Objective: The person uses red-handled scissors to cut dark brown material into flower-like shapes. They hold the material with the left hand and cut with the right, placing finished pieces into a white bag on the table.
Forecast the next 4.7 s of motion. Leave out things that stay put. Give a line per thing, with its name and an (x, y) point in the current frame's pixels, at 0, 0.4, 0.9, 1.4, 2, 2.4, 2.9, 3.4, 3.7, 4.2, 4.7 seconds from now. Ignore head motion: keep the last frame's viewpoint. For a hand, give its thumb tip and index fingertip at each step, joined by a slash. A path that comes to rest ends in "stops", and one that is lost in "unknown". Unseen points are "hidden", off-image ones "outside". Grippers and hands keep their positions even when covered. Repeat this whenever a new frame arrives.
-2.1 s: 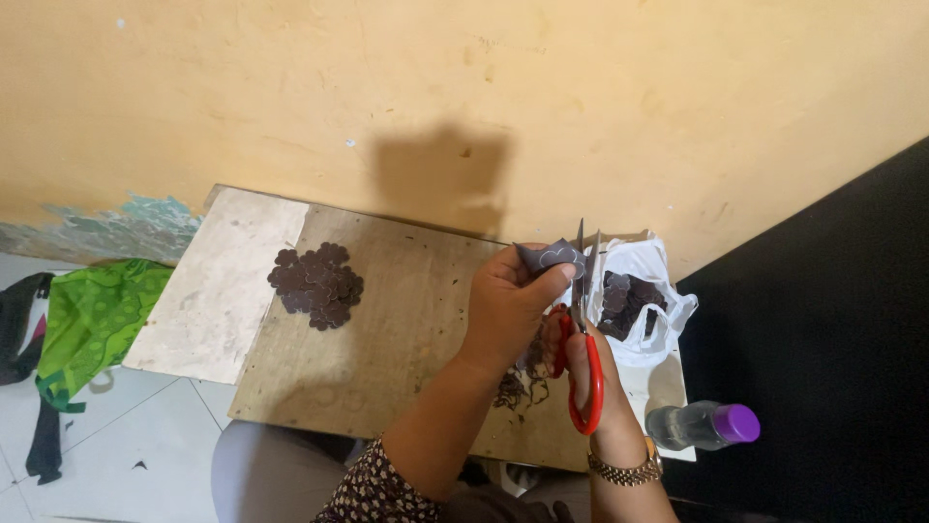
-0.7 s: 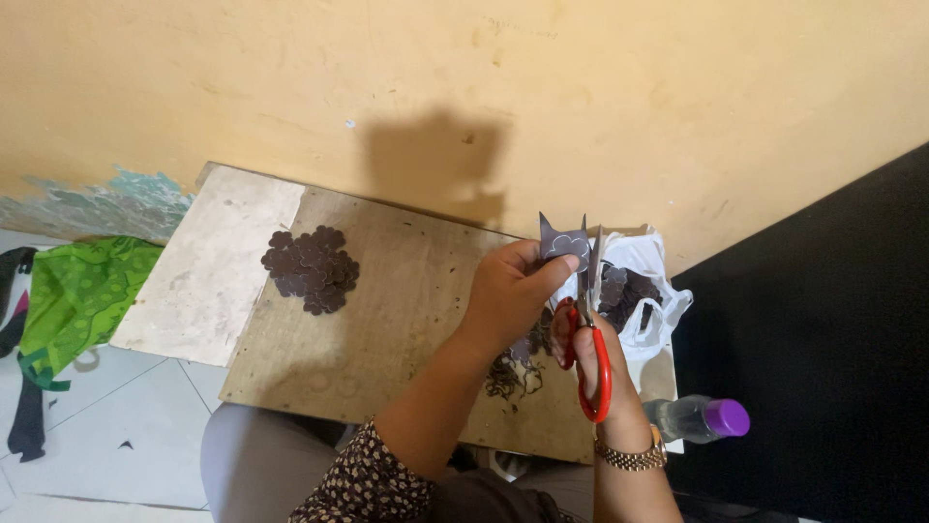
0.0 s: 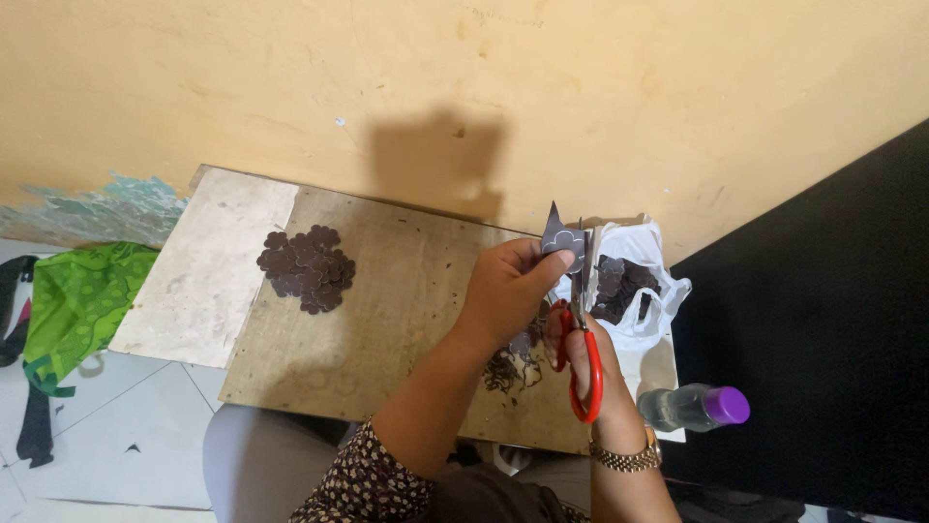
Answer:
red-handled scissors: (578, 320) (580, 322) (584, 325) (583, 325) (581, 324) (581, 324) (585, 330) (582, 328) (580, 333) (581, 337) (590, 340)
dark brown piece with flower outline: (565, 244) (564, 248) (570, 246) (567, 246) (569, 252) (569, 255) (566, 265) (564, 270) (557, 266) (556, 271) (564, 274)
left hand: (565, 258)/(570, 262) (564, 263)/(565, 270) (569, 262)/(566, 270) (568, 264)/(566, 268) (570, 272)/(569, 269) (573, 276)/(574, 269) (573, 284)/(575, 286) (571, 287)/(572, 289) (565, 281)/(566, 271) (569, 293)/(567, 276) (568, 299)/(544, 265)
right hand: (579, 331)/(550, 339) (585, 334)/(551, 340) (583, 337)/(562, 351) (584, 340)/(558, 349) (585, 342)/(549, 340) (590, 342)/(549, 338) (597, 354)/(559, 359) (592, 357)/(539, 342) (587, 363)/(546, 354) (587, 365)/(542, 338) (597, 374)/(569, 362)

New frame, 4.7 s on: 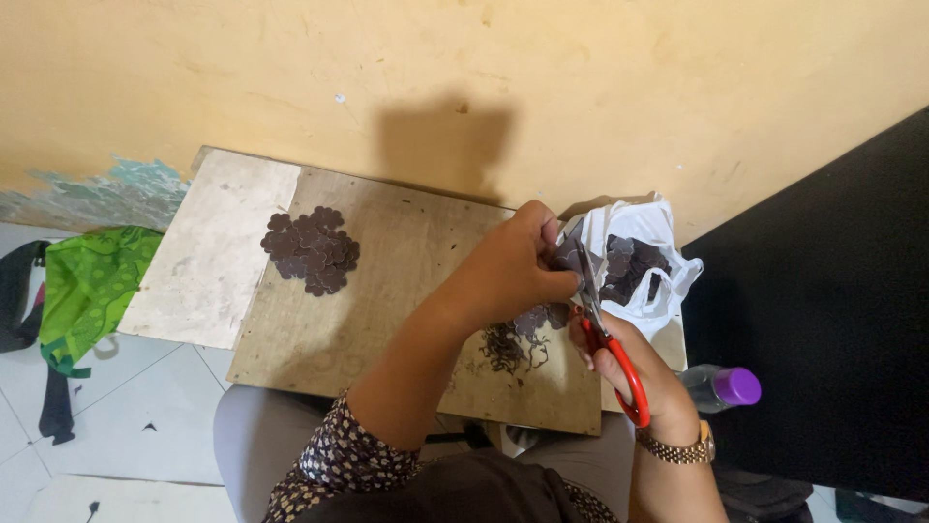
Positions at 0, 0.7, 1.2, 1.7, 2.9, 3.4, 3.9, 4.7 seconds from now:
left hand: (574, 282)/(549, 248) (576, 268)/(548, 243) (568, 269)/(551, 236) (586, 274)/(579, 275) (587, 268)/(574, 274) (583, 267)/(573, 272) (576, 265)/(575, 260) (574, 261)/(576, 263)
right hand: (603, 358)/(576, 345) (601, 343)/(574, 338) (593, 342)/(551, 325) (606, 346)/(553, 322) (596, 341)/(546, 317) (590, 332)/(549, 316) (591, 326)/(562, 330) (587, 333)/(559, 339)

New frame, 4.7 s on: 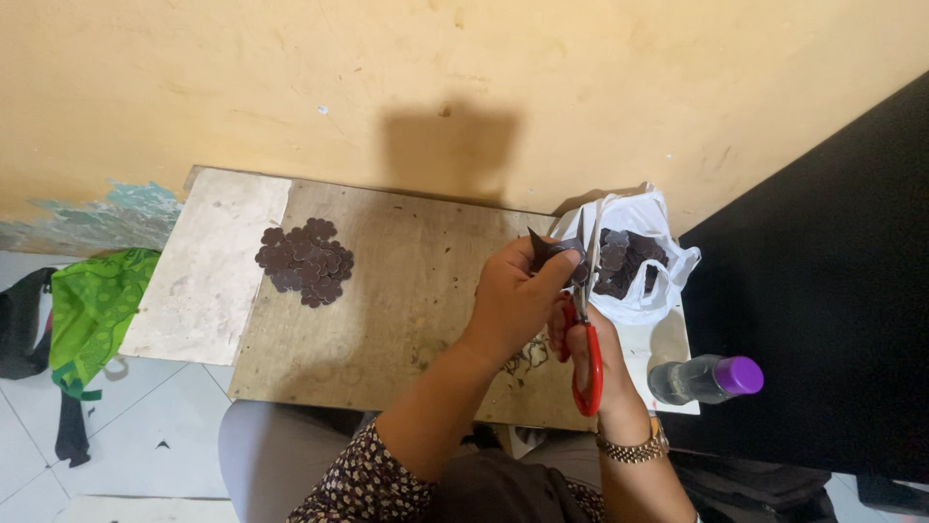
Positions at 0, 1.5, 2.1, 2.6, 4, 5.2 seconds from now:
red-handled scissors: (581, 311) (582, 322) (576, 314) (585, 321) (590, 328) (586, 329)
left hand: (569, 257)/(571, 259) (564, 267)/(551, 241) (562, 261)/(564, 262) (565, 264)/(563, 265) (568, 267)/(565, 273) (565, 275)/(560, 276)
right hand: (584, 329)/(559, 336) (574, 328)/(559, 343) (573, 327)/(548, 332) (580, 330)/(565, 342) (590, 342)/(575, 353) (582, 342)/(565, 352)

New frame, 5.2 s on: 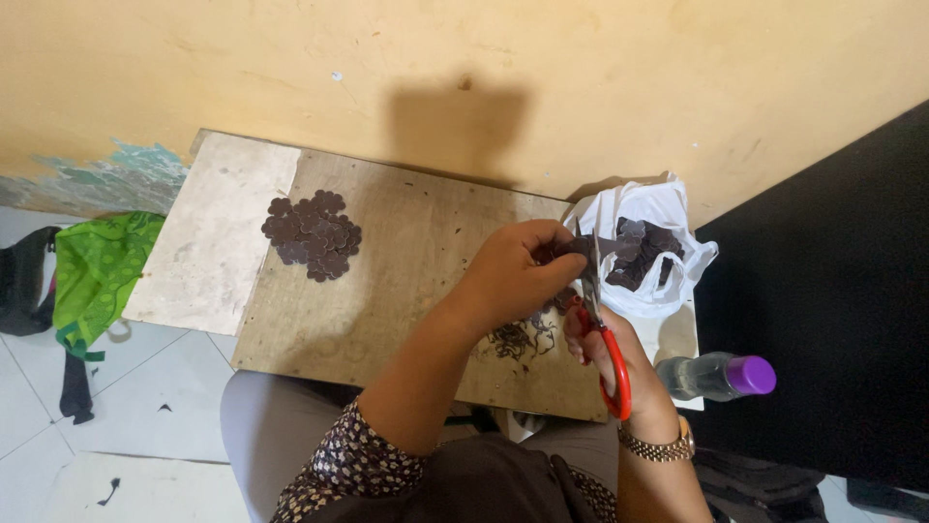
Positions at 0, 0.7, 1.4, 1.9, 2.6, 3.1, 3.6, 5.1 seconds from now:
red-handled scissors: (597, 318) (595, 323) (595, 323) (601, 322) (593, 314) (591, 310) (595, 310) (598, 352)
dark brown piece with flower outline: (584, 250) (583, 257) (584, 259) (594, 263) (589, 261) (586, 254) (563, 249) (598, 294)
left hand: (579, 262)/(573, 264) (578, 269)/(579, 277) (579, 268)/(579, 276) (590, 278)/(585, 289) (589, 274)/(582, 260) (583, 270)/(579, 251) (581, 265)/(583, 253) (591, 308)/(585, 300)
right hand: (592, 332)/(572, 340) (600, 350)/(548, 316) (600, 348)/(553, 317) (616, 357)/(557, 322) (591, 337)/(553, 319) (585, 325)/(549, 307) (588, 315)/(550, 309) (604, 381)/(558, 346)

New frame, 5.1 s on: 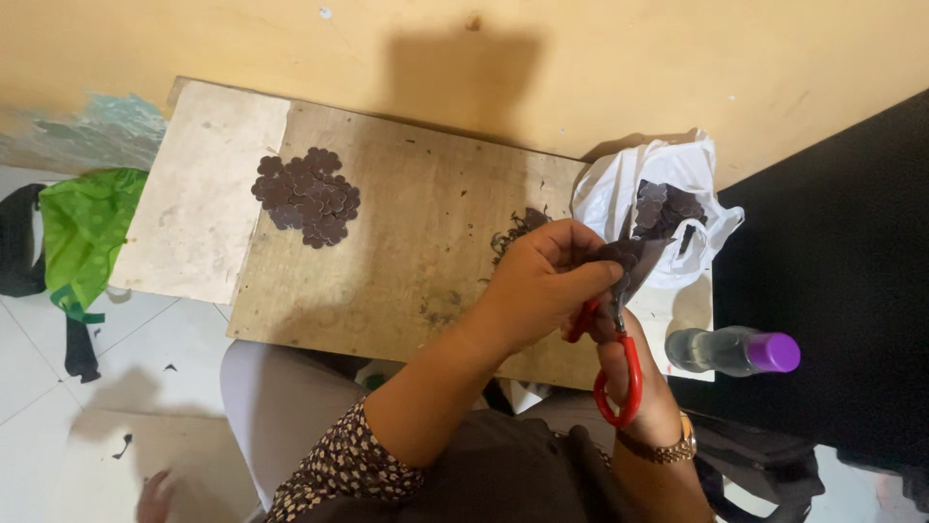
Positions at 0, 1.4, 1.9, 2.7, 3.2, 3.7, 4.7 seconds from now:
left hand: (611, 272)/(604, 264) (621, 265)/(619, 270) (626, 260)/(625, 257) (618, 258)/(613, 253) (609, 251)/(606, 243) (612, 250)/(609, 245) (620, 259)/(611, 227)
right hand: (622, 351)/(571, 311) (632, 352)/(577, 306) (632, 331)/(581, 308) (625, 333)/(588, 326) (612, 326)/(590, 333) (610, 329)/(588, 333) (619, 326)/(582, 326)

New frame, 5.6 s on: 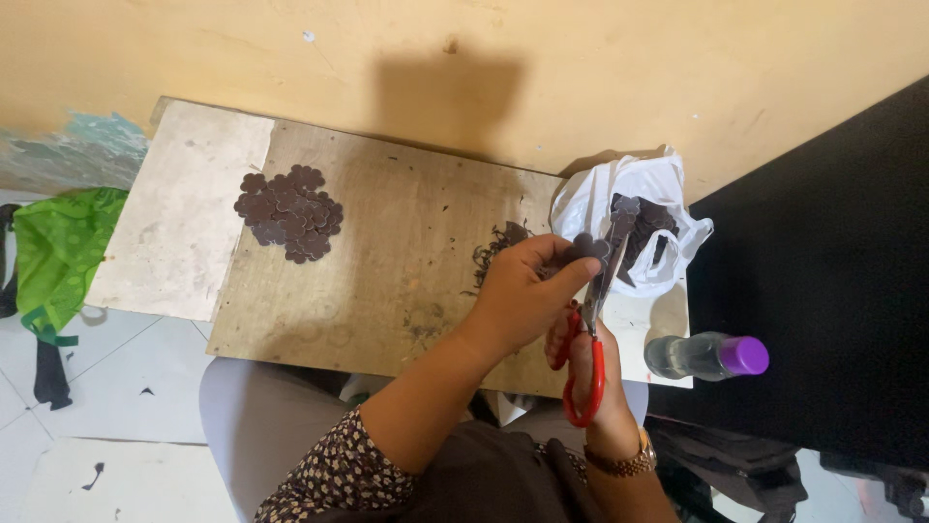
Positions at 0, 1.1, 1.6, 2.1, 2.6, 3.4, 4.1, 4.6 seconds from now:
red-handled scissors: (589, 323) (598, 325) (595, 327) (601, 330) (602, 333) stops
dark brown piece with flower outline: (586, 251) (588, 252) (587, 255) (590, 259) (604, 274) stops
left hand: (591, 268)/(587, 269) (591, 265)/(587, 267) (592, 270)/(579, 270) (595, 275)/(582, 274) (598, 289)/(594, 278) (591, 290)/(588, 276) stops
right hand: (590, 337)/(556, 336) (596, 341)/(573, 348) (595, 346)/(567, 348) (603, 349)/(571, 349) (607, 362)/(557, 332) (597, 380)/(555, 345) (612, 382)/(556, 342) (609, 377)/(563, 351)

